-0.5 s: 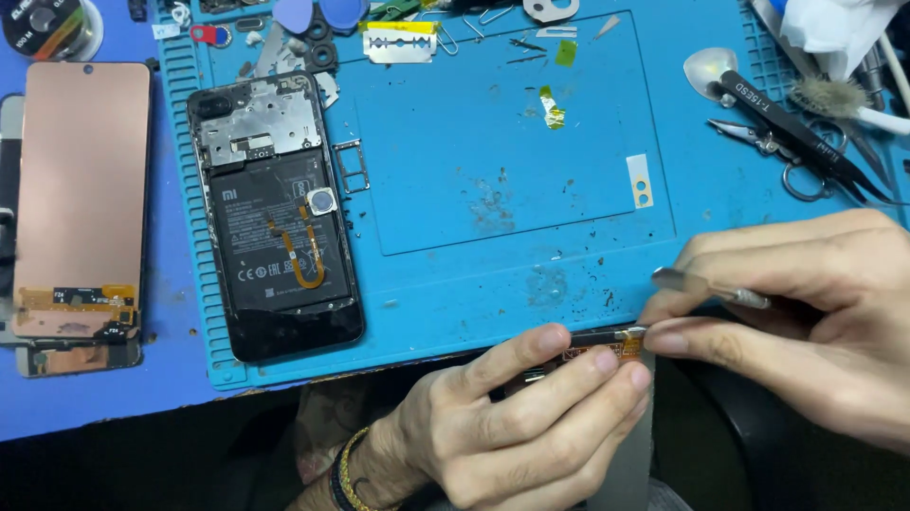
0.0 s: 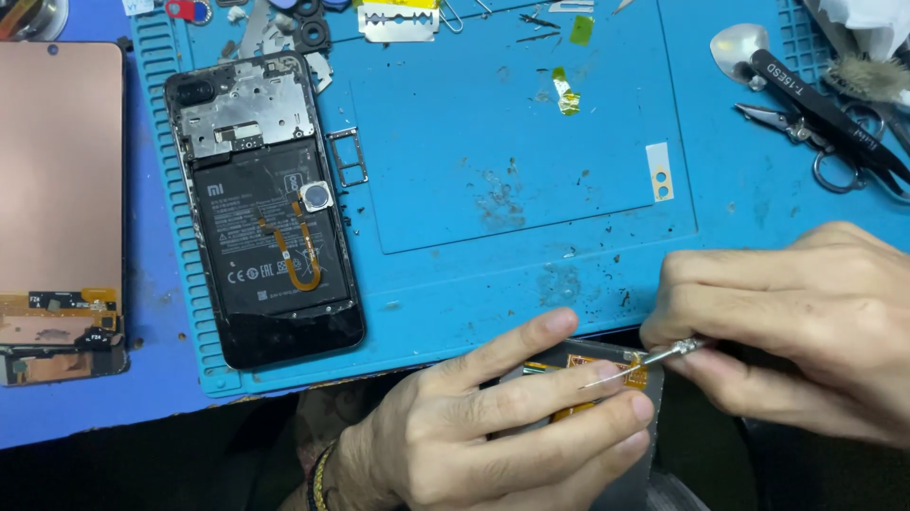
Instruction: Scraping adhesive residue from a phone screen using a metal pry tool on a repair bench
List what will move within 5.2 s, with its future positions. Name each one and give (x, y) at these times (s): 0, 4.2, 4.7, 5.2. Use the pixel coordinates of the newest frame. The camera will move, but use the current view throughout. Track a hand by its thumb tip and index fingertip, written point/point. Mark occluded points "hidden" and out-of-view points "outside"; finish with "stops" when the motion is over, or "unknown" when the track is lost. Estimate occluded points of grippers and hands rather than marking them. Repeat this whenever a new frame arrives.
grey-backed phone screen with orange flex cable: (580, 431) (620, 374) (627, 374) (631, 381)
metal pry tool: (691, 346) hidden hidden (739, 376)
left hand: (628, 435)/(641, 442) (659, 348)/(663, 351) (661, 347)/(675, 353) (665, 355)/(675, 356)

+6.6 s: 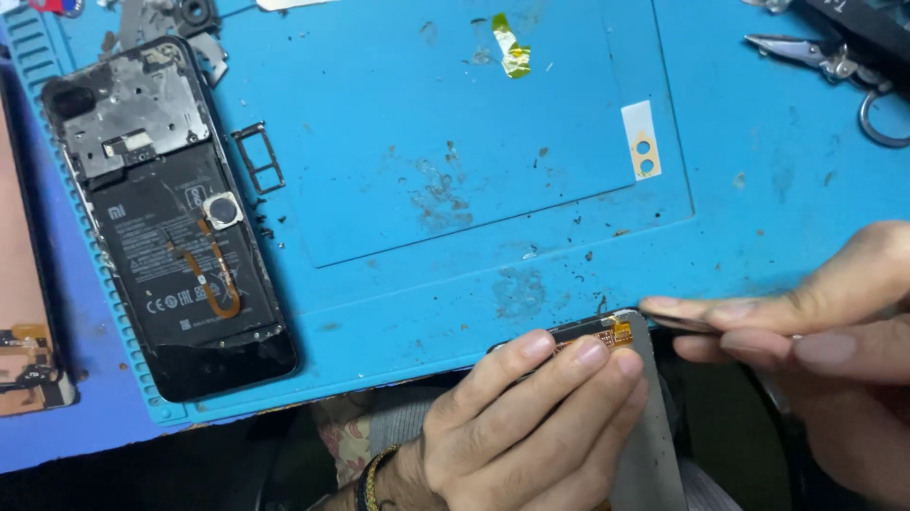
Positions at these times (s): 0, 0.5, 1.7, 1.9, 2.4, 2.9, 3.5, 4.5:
metal pry tool: (785, 338) (782, 367) (754, 419) (748, 404) (756, 417) (741, 427) (739, 435) (752, 423)
left hand: (624, 397)/(646, 397) (628, 390)/(644, 396) (623, 413)/(654, 392) (626, 401)/(651, 392) (620, 417)/(650, 396) (622, 411)/(646, 399) (623, 414)/(647, 394) (644, 401)/(641, 399)
right hand: (774, 349)/(683, 324) (793, 360)/(707, 326) (752, 440)/(675, 348) (754, 413)/(675, 336) (770, 447)/(684, 347) (722, 459)/(679, 366) (746, 484)/(685, 381) (766, 469)/(696, 368)

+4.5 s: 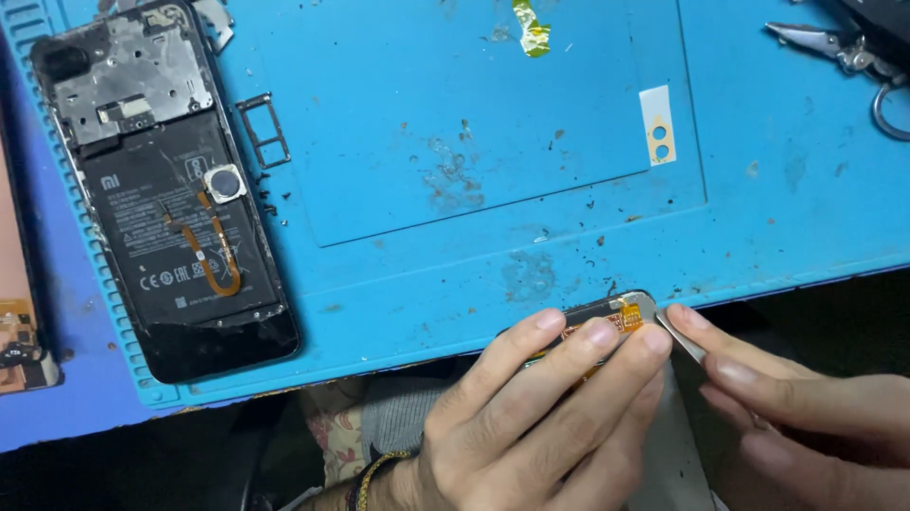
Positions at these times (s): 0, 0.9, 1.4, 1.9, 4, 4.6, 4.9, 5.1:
grey-backed phone screen with orange flex cable: (607, 414) (611, 415) (612, 418) (620, 472) (560, 436) (558, 438) (545, 432) (544, 435)
metal pry tool: (754, 417) (756, 426) (753, 428) hidden (701, 281) (899, 181) (882, 268) (873, 317)
left hand: (659, 390)/(655, 388) (654, 398)/(664, 384) (642, 405)/(664, 381) (658, 452)/(690, 474) (595, 474)/(637, 409) (617, 405)/(619, 424) (592, 398)/(599, 405) (576, 400)/(590, 408)
right hand: (765, 463)/(700, 363) (771, 468)/(700, 365) (759, 473)/(694, 369) outside (663, 315)/(677, 336) (812, 269)/(791, 232) (885, 322)/(830, 217) (865, 304)/(803, 222)

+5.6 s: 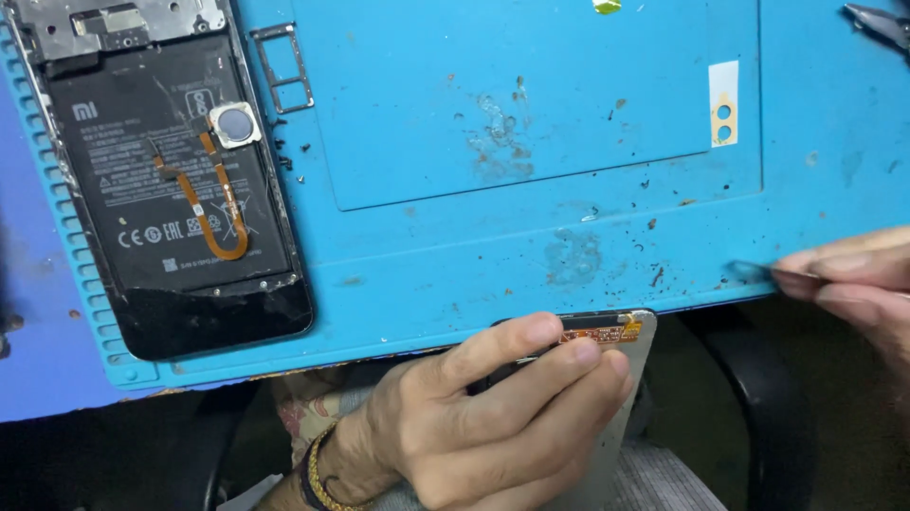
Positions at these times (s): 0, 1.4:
grey-backed phone screen with orange flex cable: (557, 417) (536, 411)
metal pry tool: (860, 287) (802, 241)
left hand: (608, 387)/(608, 401) (575, 419)/(603, 391)
right hand: (856, 328)/(810, 276) (741, 242)/(733, 296)

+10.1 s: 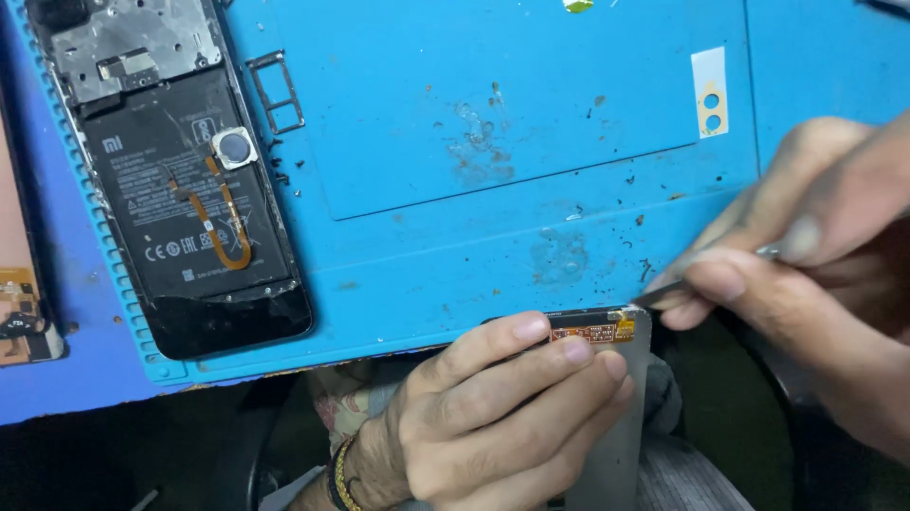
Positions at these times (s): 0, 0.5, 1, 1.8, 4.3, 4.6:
grey-backed phone screen with orange flex cable: (566, 417) (567, 416) (560, 428) (531, 427) stops
metal pry tool: hidden hidden hidden (801, 252) (786, 293) (783, 375)
left hand: (611, 396)/(625, 404) (614, 400)/(630, 406) (613, 398)/(623, 410) (574, 395)/(591, 394) (588, 392)/(599, 399) (585, 406)/(597, 403)

